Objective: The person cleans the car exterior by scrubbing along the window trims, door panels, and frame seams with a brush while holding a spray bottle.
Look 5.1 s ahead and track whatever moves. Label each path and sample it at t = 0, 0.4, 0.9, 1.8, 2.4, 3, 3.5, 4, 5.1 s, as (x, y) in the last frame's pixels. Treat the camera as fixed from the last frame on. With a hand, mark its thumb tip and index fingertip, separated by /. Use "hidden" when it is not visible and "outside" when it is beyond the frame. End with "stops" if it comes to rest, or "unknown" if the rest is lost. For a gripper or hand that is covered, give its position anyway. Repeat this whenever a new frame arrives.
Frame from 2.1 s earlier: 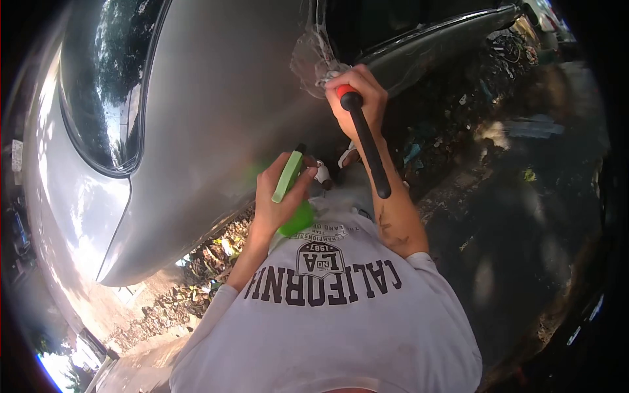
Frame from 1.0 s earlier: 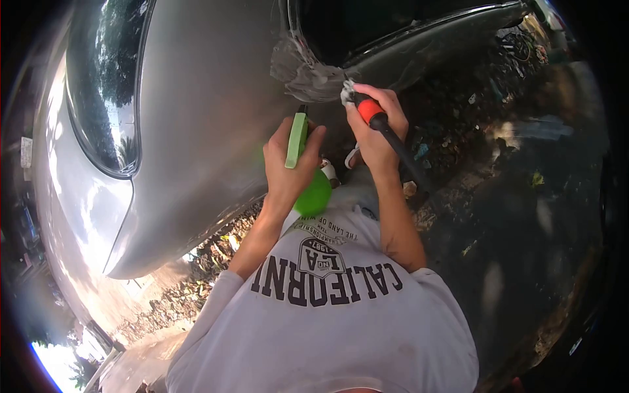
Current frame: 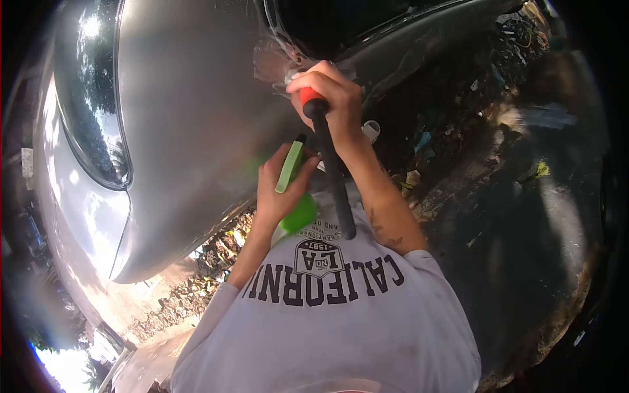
black detailing brush with red collar: (320, 124) (341, 115) (338, 127) (365, 123) (330, 123) (341, 114) (399, 130) (459, 112) (467, 95)
green spray bottle: (295, 196) (287, 201) (288, 204) (290, 201) (279, 202) (275, 209) (288, 202) (334, 168) (276, 179)
left hand: (315, 161)/(310, 159) (302, 166)/(298, 163) (305, 176)/(300, 168) (306, 171)/(302, 165) (296, 172)/(293, 166) (296, 178)/(291, 172) (307, 171)/(296, 150) (369, 132)/(331, 79) (311, 126)/(304, 78)
right hand: (300, 90)/(299, 86) (314, 116)/(316, 77) (348, 113)/(317, 79) (326, 92)/(325, 76) (300, 87)/(296, 75) (302, 88)/(297, 79) (361, 133)/(369, 138) (433, 116)/(437, 116) (432, 95)/(434, 92)

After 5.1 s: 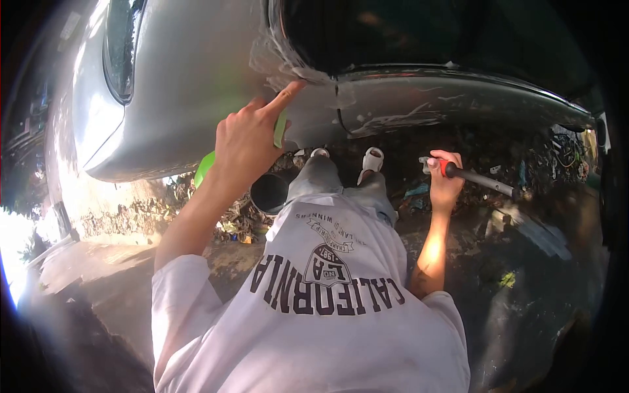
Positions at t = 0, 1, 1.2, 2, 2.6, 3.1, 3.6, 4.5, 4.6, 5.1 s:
black detailing brush with red collar: (462, 174) (346, 119) (361, 121) (406, 161) (387, 137) (314, 116) (298, 29) hidden hidden hidden
green spray bottle: (231, 157) (228, 204) (242, 206) (279, 179) (235, 197) (214, 209) (215, 199) (224, 181) (234, 179) (250, 181)
left hand: (286, 127)/(301, 81) (264, 186)/(270, 137) (277, 182)/(278, 129) (309, 140)/(315, 85) (266, 159)/(275, 102) (245, 190)/(250, 143) (245, 191)/(255, 140) (275, 170)/(294, 97) (288, 168)/(308, 95) (317, 172)/(342, 93)
right hand: (427, 155)/(432, 154) (313, 92)/(313, 85) (327, 90)/(326, 84) (372, 136)/(380, 124) (345, 112)/(355, 98) (288, 66)/(294, 64) outside unknown

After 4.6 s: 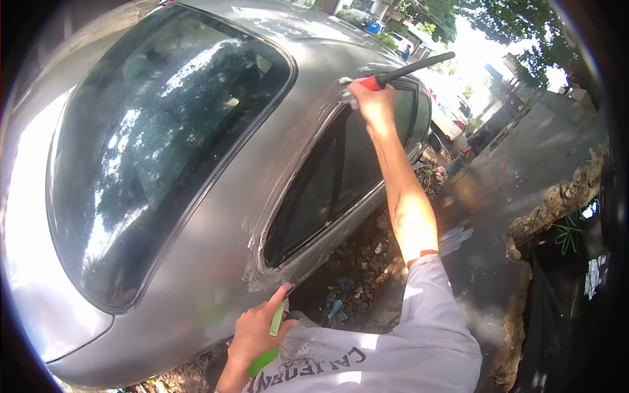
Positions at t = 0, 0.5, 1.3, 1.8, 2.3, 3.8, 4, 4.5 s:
black detailing brush with red collar: (392, 76) (370, 65) (331, 111) (283, 178) (193, 300) (274, 258) (312, 240) (369, 138)
green spray bottle: (266, 347) (280, 342) (257, 360) (250, 370) (238, 389) outside (229, 391) (289, 331)
left hand: (294, 325)/(286, 285) (312, 317)/(303, 277) (283, 333)/(266, 294) (271, 342)/(248, 304) (251, 364)/(225, 330) (233, 382)/(210, 350) (253, 375)/(234, 339) (317, 308)/(300, 270)
right hand: (350, 84)/(351, 86) (320, 83)/(323, 79) (285, 120)/(274, 116) (244, 172)/(230, 172) (170, 285)/(158, 286) (227, 245)/(222, 239) (271, 225)/(267, 216) (336, 125)/(333, 122)

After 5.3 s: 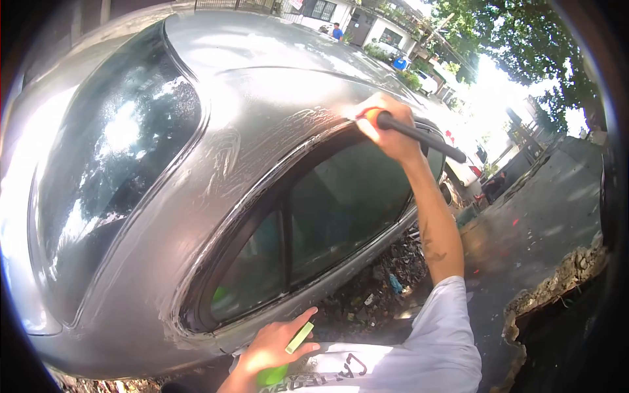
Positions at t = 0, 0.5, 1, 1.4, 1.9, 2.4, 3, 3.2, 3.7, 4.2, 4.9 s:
black detailing brush with red collar: (398, 126) (367, 142) (364, 91) (384, 113) (385, 99) (322, 147) (415, 97) (431, 104) (444, 115) (438, 127) (438, 126)
green spray bottle: (280, 364) (255, 376) (255, 370) (252, 358) (256, 352) (264, 346) (282, 339) (285, 334) (304, 317) (315, 307) (336, 294)
left hand: (320, 349)/(314, 309) (294, 367)/(295, 328) (294, 365)/(299, 326) (294, 354)/(302, 313) (301, 350)/(313, 307) (314, 342)/(322, 301) (325, 335)/(333, 298) (327, 329)/(332, 291) (341, 313)/(345, 276) (350, 302)/(350, 272) (370, 287)/(366, 260)
right hand: (357, 122)/(357, 115) (317, 137)/(315, 132) (312, 133)/(324, 118) (338, 117)/(340, 109) (338, 119)/(343, 112) (270, 163)/(270, 153) (374, 110)/(381, 108) (399, 112)/(404, 112) (419, 118)/(423, 118) (406, 116)/(412, 117) (407, 118)/(412, 116)

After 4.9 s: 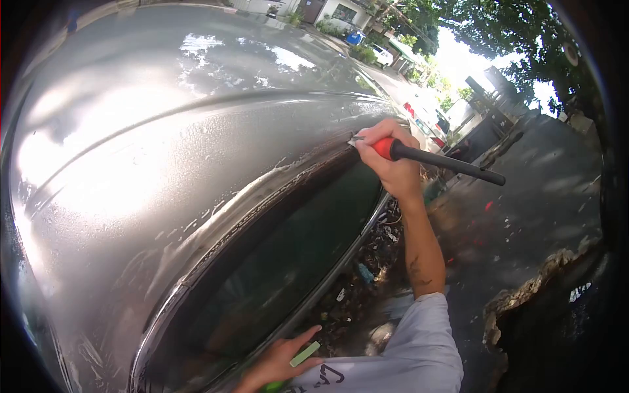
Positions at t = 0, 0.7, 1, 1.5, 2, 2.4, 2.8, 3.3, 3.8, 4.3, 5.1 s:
black detailing brush with red collar: (413, 154) (420, 134) (419, 130) (417, 116) (422, 114) (400, 129) (222, 374) outside outside outside outside
green spray bottle: (285, 373) (286, 367) (289, 362) (289, 359) (280, 371) outside outside outside outside outside outside
left hand: (322, 363)/(316, 326) (324, 354)/(318, 317) (326, 351)/(320, 316) (324, 350)/(319, 319) (316, 358)/(310, 326) outside/(292, 377) outside outside outside outside outside
right hand: (362, 142)/(371, 137) (390, 126)/(395, 126) (378, 124)/(384, 124) (384, 119)/(388, 121) (390, 117)/(394, 119) (329, 135)/(337, 140) (140, 306)/(152, 317) outside outside outside outside

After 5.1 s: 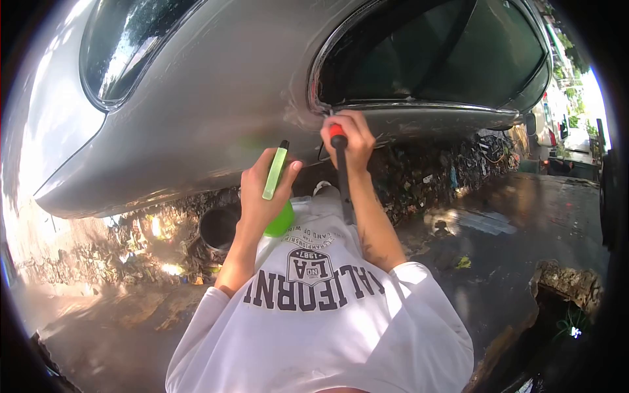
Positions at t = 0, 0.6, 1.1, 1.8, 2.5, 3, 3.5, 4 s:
black detailing brush with red collar: (340, 153) (433, 121) (473, 119) (428, 126) (430, 123) (470, 122) (488, 120) (503, 125)
green spray bottle: (277, 199) (318, 190) (402, 174) (353, 186) (339, 193) (400, 168) (452, 150) (474, 143)
left hand: (297, 161)/(289, 162) (337, 154)/(329, 155) (411, 140)/(401, 143) (349, 139)/(346, 147) (353, 154)/(345, 162) (418, 145)/(408, 137) (463, 130)/(456, 126) (483, 125)/(476, 126)
right hand: (328, 125)/(330, 118) (420, 106)/(423, 103) (462, 109)/(465, 109) (410, 116)/(405, 105) (412, 115)/(411, 108) (456, 110)/(456, 106) (478, 110)/(478, 109) (497, 118)/(497, 115)

